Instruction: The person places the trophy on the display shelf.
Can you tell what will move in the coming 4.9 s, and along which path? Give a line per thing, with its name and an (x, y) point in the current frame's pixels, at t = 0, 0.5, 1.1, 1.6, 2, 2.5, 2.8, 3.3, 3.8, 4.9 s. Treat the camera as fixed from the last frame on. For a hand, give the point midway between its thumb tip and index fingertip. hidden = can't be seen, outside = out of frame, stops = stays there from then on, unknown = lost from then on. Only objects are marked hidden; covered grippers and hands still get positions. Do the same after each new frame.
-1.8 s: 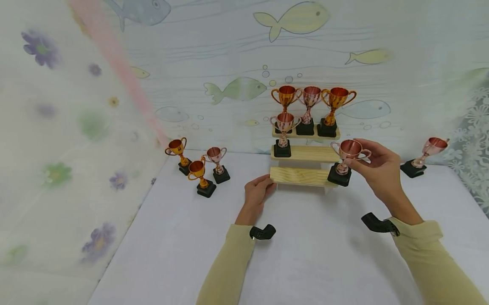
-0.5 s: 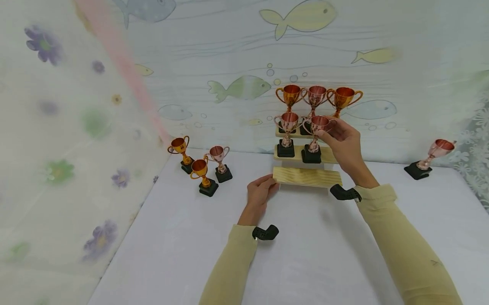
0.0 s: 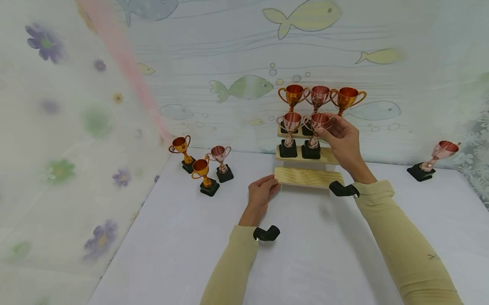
rose-gold trophy with black base: (433, 161) (433, 161) (433, 161) (433, 161) (433, 161) (433, 161) (434, 161) (434, 160) (432, 161) (422, 167)
right hand: (318, 122) (317, 125) (340, 140) (383, 162) (422, 171) (448, 163) (447, 150) (445, 146) (438, 144) (431, 152)

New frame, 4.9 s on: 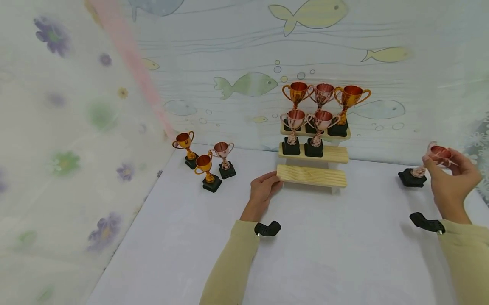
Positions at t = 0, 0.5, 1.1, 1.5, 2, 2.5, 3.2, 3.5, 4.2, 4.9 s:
rose-gold trophy with black base: (426, 167) (405, 167) (373, 161) (365, 156) (354, 148) (344, 142) (343, 138) stops
right hand: (435, 152) (411, 156) (382, 150) (370, 144) (360, 136) (349, 129) (348, 125) (347, 124) (347, 124) (363, 140)

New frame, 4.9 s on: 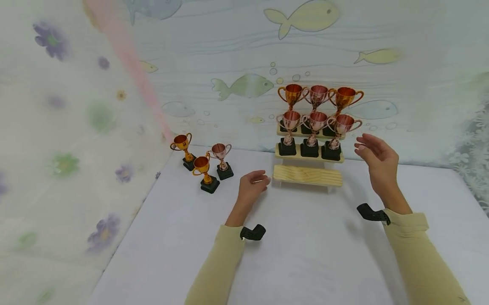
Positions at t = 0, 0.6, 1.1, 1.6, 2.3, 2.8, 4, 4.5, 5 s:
gold trophy with black base: (206, 175) (206, 175) (206, 175) (206, 175) (206, 174) (205, 175) (251, 188) (292, 177) (313, 160)
left hand: (265, 176) (208, 205) (183, 193) (198, 171) (202, 163) (198, 164) (245, 176) (288, 164) (312, 146)
right hand: (357, 140) (343, 175) (337, 179) stops

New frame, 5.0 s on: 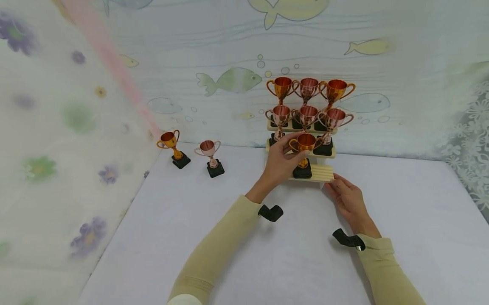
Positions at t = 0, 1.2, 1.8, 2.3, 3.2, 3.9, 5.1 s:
gold trophy with black base: (304, 157) (328, 159) stops
left hand: (303, 142) (331, 147) (287, 170) (218, 188) (198, 156) (205, 150) (210, 154)

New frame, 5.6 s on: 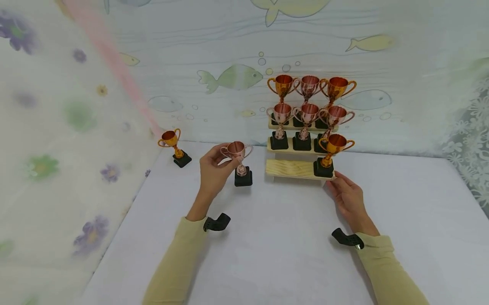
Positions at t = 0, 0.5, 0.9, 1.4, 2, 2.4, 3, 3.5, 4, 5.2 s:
rose-gold trophy with black base: (241, 164) (275, 167) (291, 162) (300, 157) stops
left hand: (235, 152) (272, 154) (290, 150) (300, 145) (304, 143) (300, 146) (256, 160) (190, 171) (154, 149) (167, 138)

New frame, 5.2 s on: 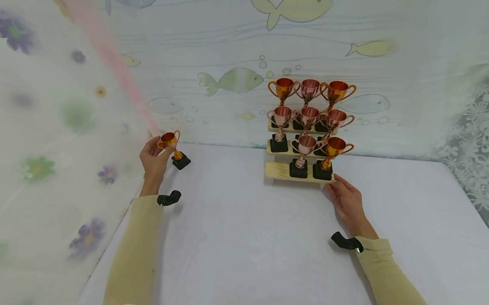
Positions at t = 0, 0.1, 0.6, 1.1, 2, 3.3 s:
gold trophy with black base: (176, 151) (175, 150) (176, 151) (188, 153) (260, 158) (281, 156)
left hand: (166, 140) (167, 139) (169, 139) (181, 140) (257, 146) (279, 144)

